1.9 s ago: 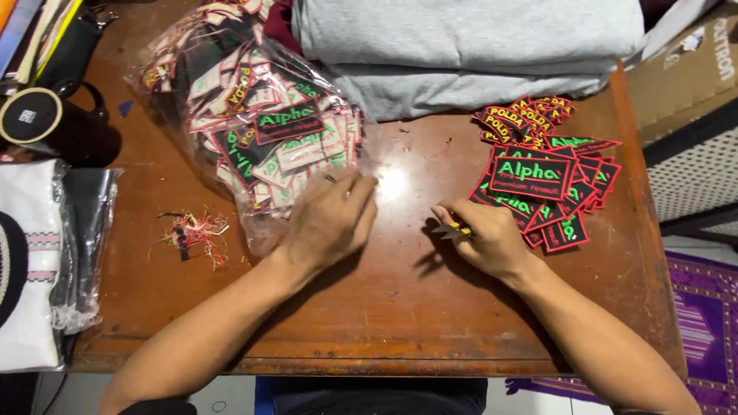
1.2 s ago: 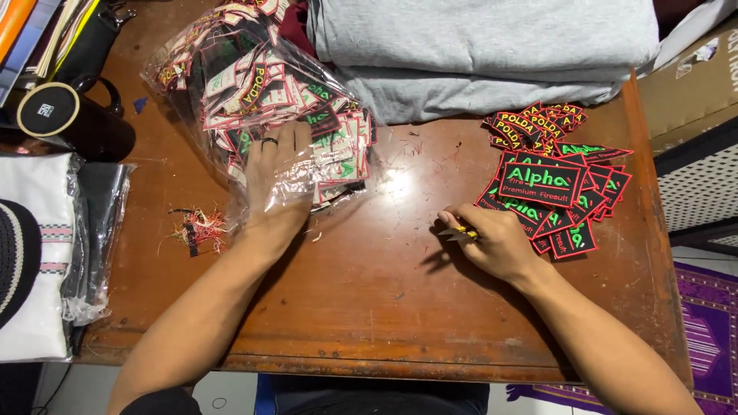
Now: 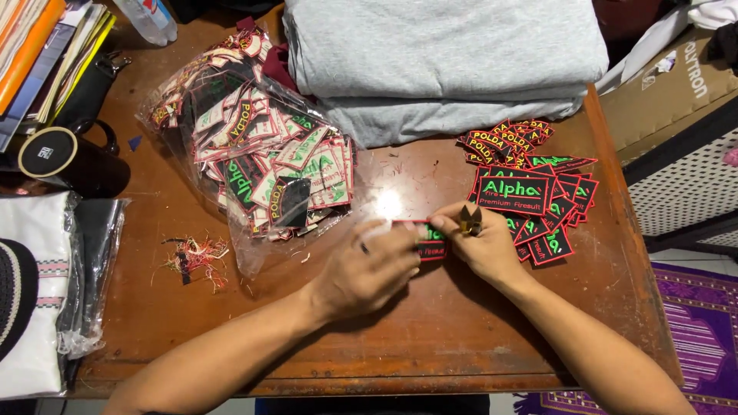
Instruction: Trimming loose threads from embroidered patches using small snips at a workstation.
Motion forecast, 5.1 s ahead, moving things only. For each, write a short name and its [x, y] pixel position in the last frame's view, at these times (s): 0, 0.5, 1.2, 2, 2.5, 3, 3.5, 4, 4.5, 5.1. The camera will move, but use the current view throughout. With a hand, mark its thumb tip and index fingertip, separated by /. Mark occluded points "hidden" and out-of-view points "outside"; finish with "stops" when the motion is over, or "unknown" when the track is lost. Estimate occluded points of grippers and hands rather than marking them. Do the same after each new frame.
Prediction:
black Alpha patch with red border: [422, 240] [411, 230] [420, 217] [431, 210] [420, 219] [417, 221] [416, 220] [425, 218] [413, 209] [415, 203]
small yellow thread snips: [470, 221] [477, 223] [474, 226] [486, 222] [478, 226] [476, 227] [475, 228] [484, 221] stops
left hand: [416, 271]/[420, 260] [391, 235]/[396, 217] [365, 204]/[380, 214] [387, 220]/[389, 221] [377, 214]/[390, 205] [372, 208]/[383, 217] [389, 224]/[391, 233] [366, 201]/[373, 213] [385, 220]/[391, 230] [354, 200]/[379, 206]
right hand: [435, 218]/[432, 218] [442, 211]/[437, 212] [439, 219]/[440, 210] [457, 206]/[457, 200] [446, 213]/[445, 210] [445, 215]/[443, 212] [444, 217]/[440, 213] [450, 210]/[447, 208] [450, 206]/[447, 203] [445, 209]/[442, 218]

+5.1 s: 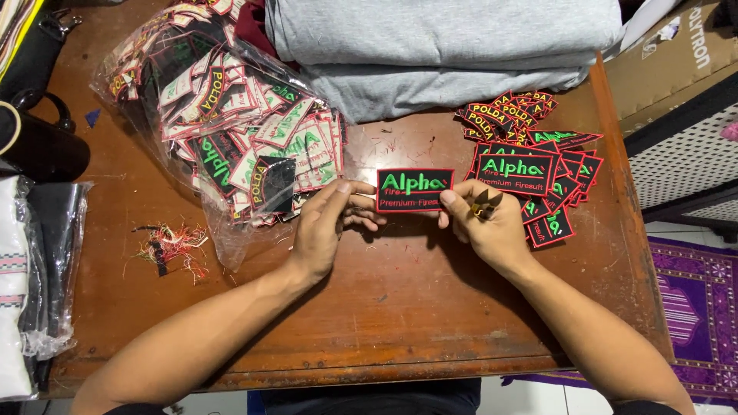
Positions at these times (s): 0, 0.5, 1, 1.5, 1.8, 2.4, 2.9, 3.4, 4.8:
black Alpha patch with red border: [414, 190] [386, 215] [387, 226] [375, 213] [375, 217] [372, 218] [375, 220] [377, 221] [367, 210]
small yellow thread snips: [483, 206] [485, 202] [457, 231] [460, 183] [443, 204] [445, 202] [438, 206] [439, 208] [441, 201]
left hand: [344, 184]/[371, 190] [388, 221]/[387, 218] [397, 224]/[398, 225] [384, 212]/[388, 209] [385, 216]/[381, 211] [390, 219]/[398, 215] [391, 224]/[400, 219] [387, 223]/[396, 217] [383, 210]/[390, 206]
right hand: [443, 192]/[441, 202] [450, 185]/[443, 189] [425, 213]/[417, 213] [469, 184]/[454, 166] [434, 208]/[426, 189] [442, 208]/[430, 193] [439, 216]/[423, 200] [436, 215]/[420, 202] [435, 208]/[429, 195]

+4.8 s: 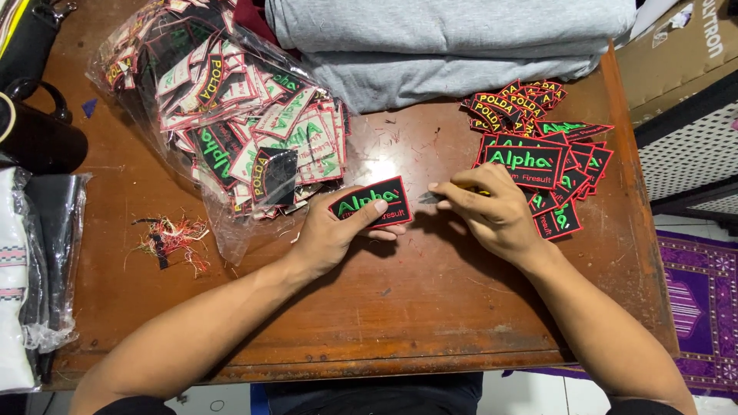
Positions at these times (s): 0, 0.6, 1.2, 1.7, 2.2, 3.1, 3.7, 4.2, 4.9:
small yellow thread snips: [446, 196] [435, 205] [427, 212] stops
left hand: [387, 205]/[394, 201] [385, 202]/[391, 201] [398, 217]/[399, 202] [398, 219]/[399, 203] [400, 220]/[401, 205] [397, 217]/[398, 202] stops
right hand: [441, 203]/[434, 189] [436, 212]/[430, 199] [429, 221]/[421, 207] stops

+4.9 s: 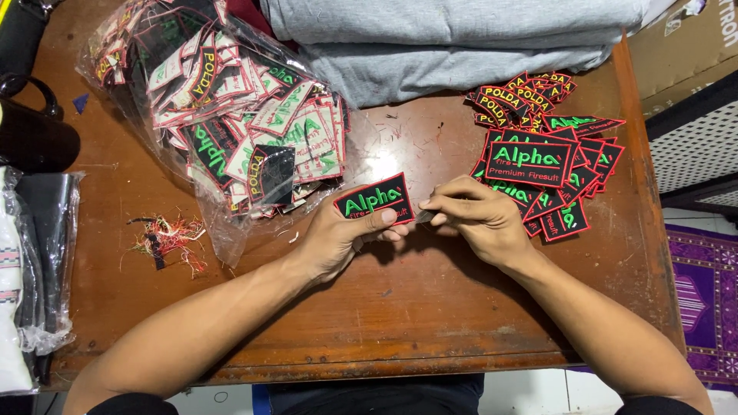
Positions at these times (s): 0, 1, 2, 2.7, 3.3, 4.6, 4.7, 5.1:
black Alpha patch with red border: [374, 203] [371, 204] [382, 223] [381, 222] [379, 227] [376, 224] [372, 220] [377, 215]
small yellow thread snips: [429, 214] [455, 180] [443, 210] [439, 217] [443, 223] [433, 226] [432, 234] [448, 206]
left hand: [397, 216]/[398, 199] [395, 216]/[394, 200] [401, 226]/[407, 218] [400, 224]/[406, 222] [397, 224]/[397, 226] [395, 216]/[394, 222] [385, 213]/[386, 216] [394, 210]/[400, 212]
right hand: [430, 223]/[427, 210] [470, 183]/[442, 178] [433, 222]/[426, 205] [431, 220]/[420, 207] [428, 246]/[421, 236] [421, 227]/[415, 230] [420, 255]/[406, 247] [446, 210]/[444, 188]

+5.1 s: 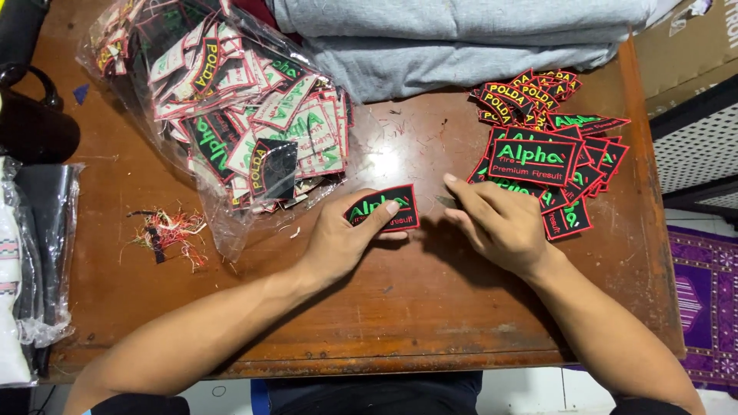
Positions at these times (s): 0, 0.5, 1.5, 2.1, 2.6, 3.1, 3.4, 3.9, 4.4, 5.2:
small yellow thread snips: [452, 203] [442, 209] [438, 221] [440, 216] [439, 218] [439, 219] [439, 219] [439, 226] [434, 211] [429, 216]
left hand: [398, 206]/[403, 208] [399, 210]/[403, 207] [406, 214]/[408, 211] [405, 218]/[407, 215] [407, 219]/[410, 217] [407, 221]/[410, 218] [408, 220]/[411, 216] [393, 209]/[395, 206] [403, 217]/[408, 214] [406, 220]/[412, 215]
right hand: [450, 206]/[448, 185] [446, 203]/[430, 192] [434, 224]/[429, 204] [432, 222]/[426, 210] [433, 222]/[425, 212] [431, 222]/[423, 212] [432, 222]/[425, 213] [430, 228]/[427, 220] [436, 213]/[429, 202] [433, 217]/[425, 210]

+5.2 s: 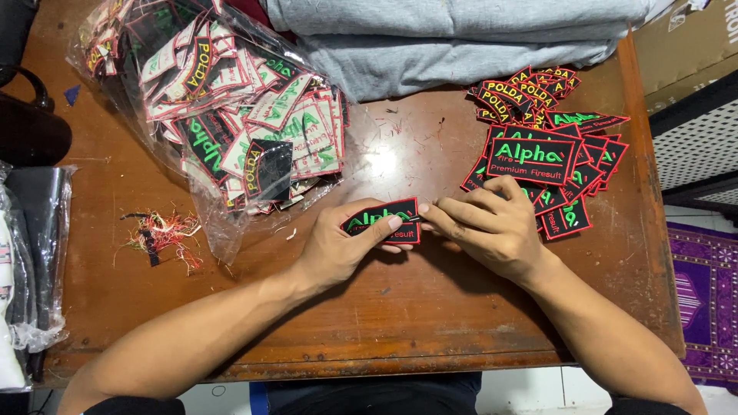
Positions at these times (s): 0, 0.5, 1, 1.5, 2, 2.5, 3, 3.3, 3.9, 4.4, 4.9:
small yellow thread snips: [427, 218] [426, 220] [430, 214] [428, 217] [432, 213] [429, 216] [441, 206] [433, 213] stops

